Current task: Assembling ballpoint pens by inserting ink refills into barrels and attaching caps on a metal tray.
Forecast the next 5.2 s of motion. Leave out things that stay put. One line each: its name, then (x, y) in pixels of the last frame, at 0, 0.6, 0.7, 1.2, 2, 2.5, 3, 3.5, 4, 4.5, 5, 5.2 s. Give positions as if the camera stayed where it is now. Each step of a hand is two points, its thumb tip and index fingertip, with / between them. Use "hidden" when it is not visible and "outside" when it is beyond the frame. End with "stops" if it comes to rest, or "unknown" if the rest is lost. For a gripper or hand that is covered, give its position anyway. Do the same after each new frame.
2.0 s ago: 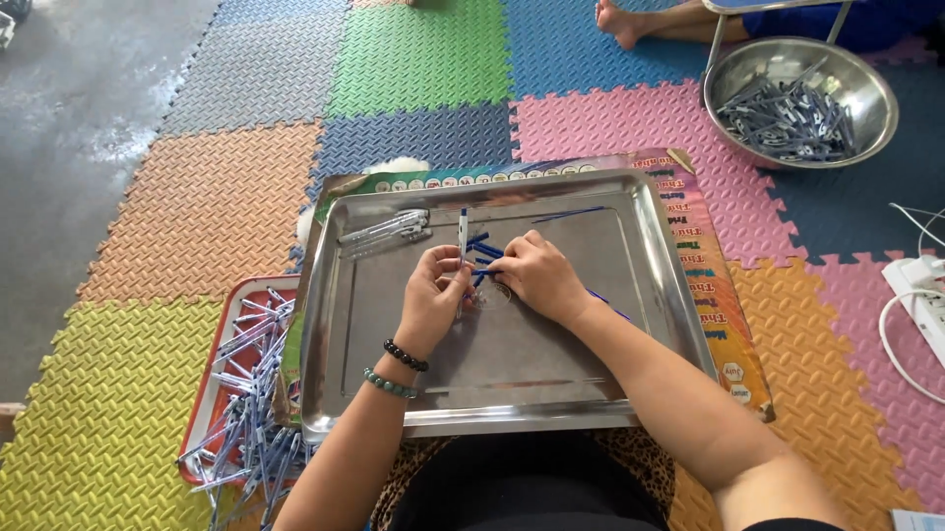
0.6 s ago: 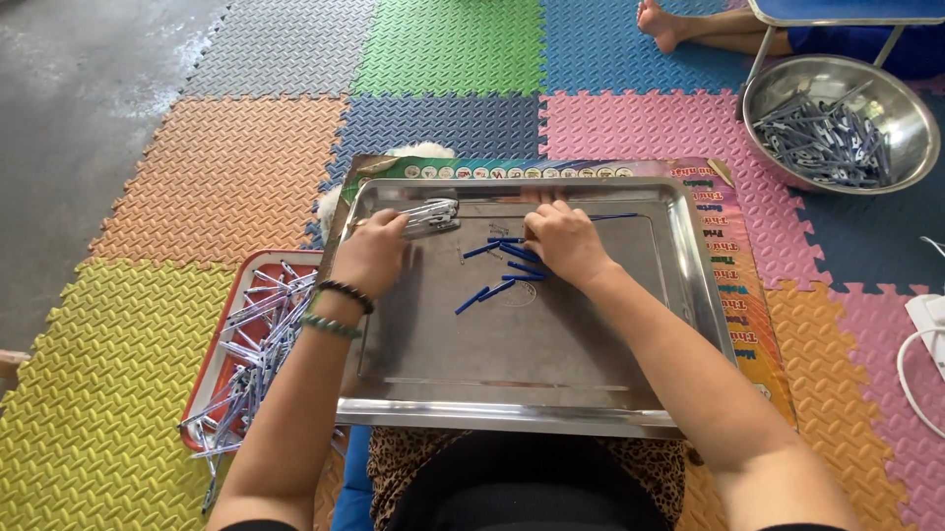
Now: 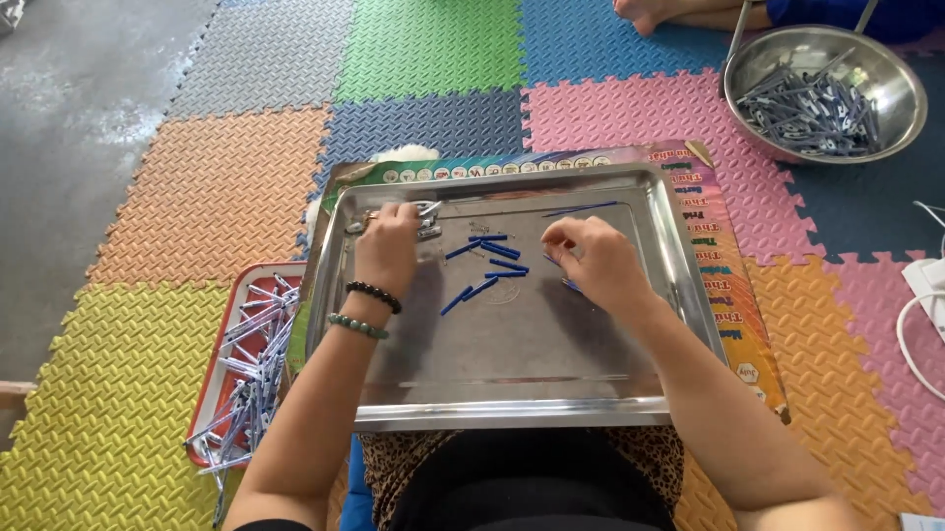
clear pen barrel with white clip: (413, 212) (510, 301) (512, 302) (509, 303) (501, 301) (497, 300) (497, 306) (478, 272) (484, 283) (490, 290) (495, 291) (500, 290)
thin blue ink refill: hidden hidden hidden hidden (566, 265) (545, 244) (533, 254) hidden hidden hidden hidden hidden
short blue pen cap tube: hidden hidden hidden hidden hidden hidden hidden (503, 262) (514, 236) (524, 246) stops
left hand: (412, 229)/(414, 220) (521, 300)/(520, 259) (523, 303)/(522, 262) (519, 301)/(518, 259) (512, 288)/(511, 249) (511, 287)/(509, 250) (512, 302)/(516, 263) (485, 262)/(475, 225) (492, 279)/(486, 238) (501, 293)/(502, 251) (506, 295)/(510, 251) (509, 295)/(511, 255)
right hand: (549, 251)/(548, 244) (524, 251)/(529, 243) (525, 248)/(530, 240) (522, 256)/(526, 256) (583, 276)/(580, 270) (555, 242)/(547, 240) (541, 243)/(528, 241) (519, 266)/(518, 261) (537, 244)/(534, 239) (538, 238)/(531, 235) (532, 238)/(534, 219) (535, 236)/(536, 222)

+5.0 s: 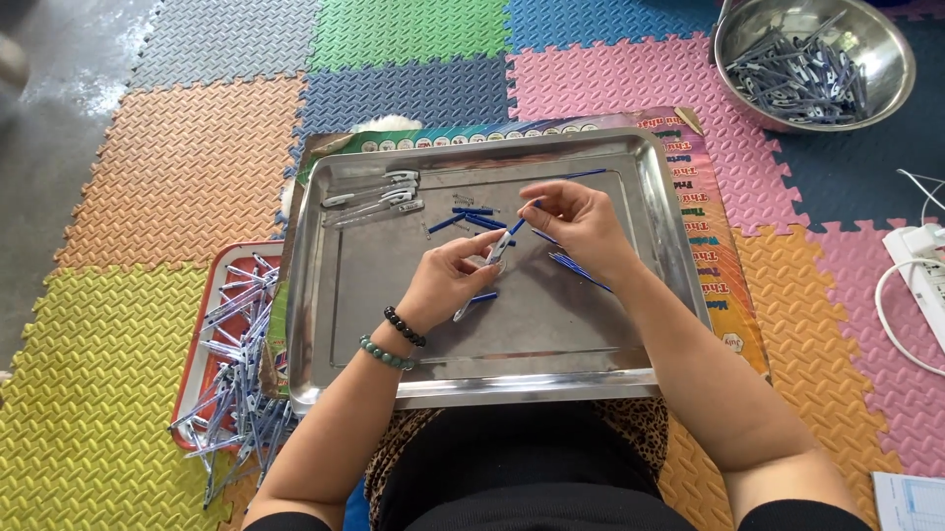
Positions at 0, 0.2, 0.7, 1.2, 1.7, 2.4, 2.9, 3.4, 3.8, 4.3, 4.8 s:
clear pen barrel with white clip: (484, 270) (489, 269) (492, 261) (493, 257) (495, 255) (505, 237) (503, 238) (501, 236) (348, 282) (199, 326) hidden
short blue pen cap tube: (518, 224) (519, 222) (521, 217) (520, 222) (521, 218) (541, 198) (537, 200) hidden hidden hidden hidden
left hand: (495, 273)/(499, 228) (499, 274)/(500, 233) (498, 271)/(498, 236) (499, 272)/(499, 235) (499, 270)/(498, 235) (495, 266)/(499, 245) (493, 262)/(496, 244) (488, 260)/(493, 244) (322, 224)/(316, 205) (217, 338)/(187, 333) (390, 228)/(396, 209)
right hand: (521, 214)/(523, 194) (525, 212)/(526, 198) (523, 209)/(521, 199) (524, 209)/(527, 205) (515, 218)/(516, 213) (548, 187)/(540, 187) (544, 194)/(533, 195) (541, 195)/(531, 192) (543, 205)/(535, 194) (509, 211)/(507, 206) (516, 223)/(518, 220)

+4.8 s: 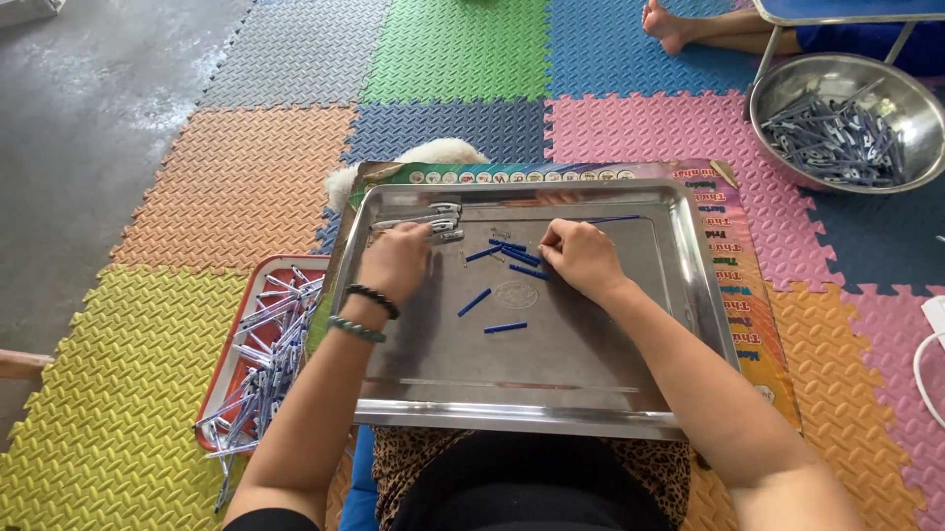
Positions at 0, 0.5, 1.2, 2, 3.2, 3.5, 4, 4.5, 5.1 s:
clear pen barrel with white clip: hidden (436, 242) (535, 303) (533, 299) (523, 298) (522, 299) (521, 305) (520, 310) (524, 297)
thin blue ink refill: hidden hidden hidden hidden (584, 248) (569, 241) (571, 244) (565, 246) (546, 246)
left hand: (424, 248)/(431, 230) (426, 249)/(429, 241) (540, 305)/(542, 248) (538, 302)/(539, 253) (527, 298)/(527, 243) (527, 298)/(529, 246) (527, 305)/(535, 254) (529, 312)/(538, 262) (528, 303)/(536, 250)
right hand: (545, 251)/(547, 249) (562, 255)/(554, 250) (566, 231)/(570, 236) (548, 245)/(552, 256) (593, 254)/(589, 250) (582, 237)/(576, 238) (576, 237)/(575, 234) (566, 239)/(562, 234) (550, 240)/(550, 238)

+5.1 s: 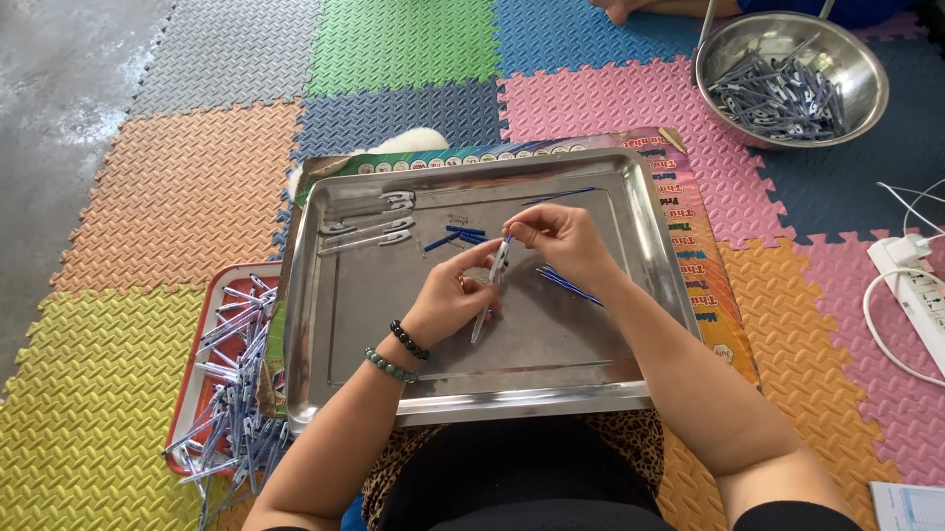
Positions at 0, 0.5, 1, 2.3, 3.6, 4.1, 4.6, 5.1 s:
clear pen barrel with white clip: (490, 288) (464, 264) (474, 281) (490, 288) (498, 265) (380, 221) (202, 338) hidden
short blue pen cap tube: hidden (486, 257) (499, 224) (516, 230) hidden hidden hidden hidden
left hand: (494, 293)/(498, 239) (465, 260)/(449, 207) (477, 282)/(473, 230) (492, 294)/(497, 256) (494, 286)/(497, 268) (387, 231)/(377, 202) (205, 355)/(193, 343) (370, 250)/(378, 232)
right hand: (510, 228)/(510, 226) (496, 266)/(499, 258) (514, 221)/(511, 220) (512, 230)/(516, 219) (525, 223)/(519, 221) (521, 230)/(515, 224) (474, 246)/(473, 243) (461, 255)/(461, 250)

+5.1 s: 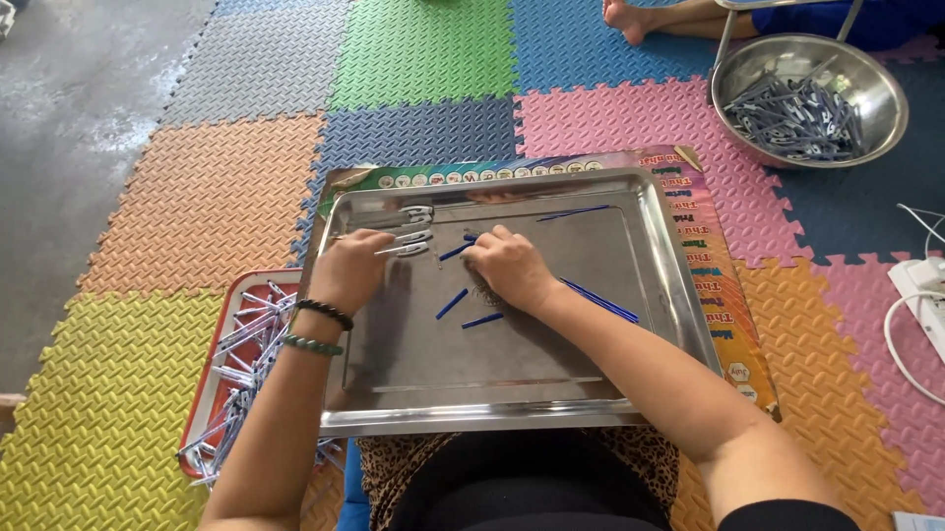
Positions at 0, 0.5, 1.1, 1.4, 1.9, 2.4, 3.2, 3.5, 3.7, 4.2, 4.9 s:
clear pen barrel with white clip: (396, 251) (424, 247) (517, 289) (513, 295) (502, 291) (502, 333) (499, 303) (497, 308) (498, 314) (464, 266) (475, 271)
thin blue ink refill: hidden hidden hidden hidden hidden (574, 267) (534, 241) (536, 244) (535, 243) (452, 209) (456, 218)
short blue pen cap tube: (481, 320) (481, 320) (481, 320) (481, 320) (481, 320) hidden hidden hidden hidden (488, 322) (529, 235)
left hand: (384, 257)/(392, 240) (420, 258)/(418, 249) (515, 277)/(512, 253) (512, 284)/(513, 259) (501, 277)/(501, 252) (513, 322)/(522, 302) (502, 285)/(505, 252) (503, 288)/(507, 258) (505, 297)/(512, 266) (454, 247)/(441, 201) (465, 257)/(445, 201)
right hand: (473, 263)/(473, 258) (505, 269)/(498, 264) (520, 237)/(522, 228) (520, 248)/(522, 241) (576, 275)/(572, 259) (585, 272)/(588, 270) (545, 234)/(540, 232) (542, 238)/(539, 235) (532, 245)/(527, 245) (481, 312)/(486, 300) (538, 252)/(526, 210)

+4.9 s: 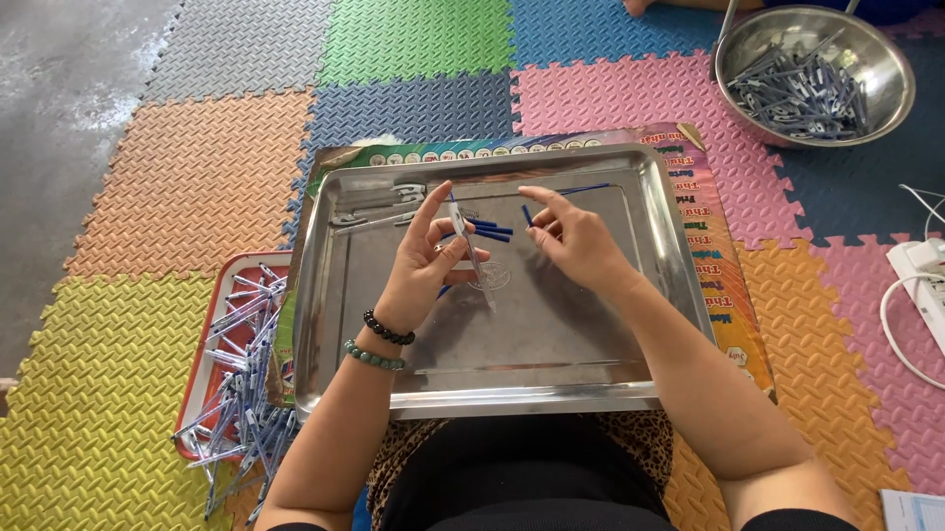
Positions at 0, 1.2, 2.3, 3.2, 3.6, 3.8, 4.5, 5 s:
clear pen barrel with white clip: (471, 255) (491, 279) (479, 246) (475, 245) (497, 276) (497, 280) (489, 260) (501, 274)
short blue pen cap tube: (527, 218) (515, 227) (540, 201) (541, 219) (522, 225) (520, 219) (521, 225) (541, 228)
left hand: (461, 241)/(440, 183) (498, 268)/(486, 211) (474, 237)/(476, 214) (461, 229)/(469, 206) (494, 258)/(500, 235) (497, 261)/(503, 239) (489, 258)/(496, 235) (502, 271)/(511, 252)
right hand: (535, 236)/(524, 192) (506, 230)/(503, 224) (534, 208)/(543, 208) (542, 200)/(533, 194) (526, 211)/(511, 210) (530, 213)/(510, 209) (529, 217)/(524, 222) (521, 231)/(537, 226)

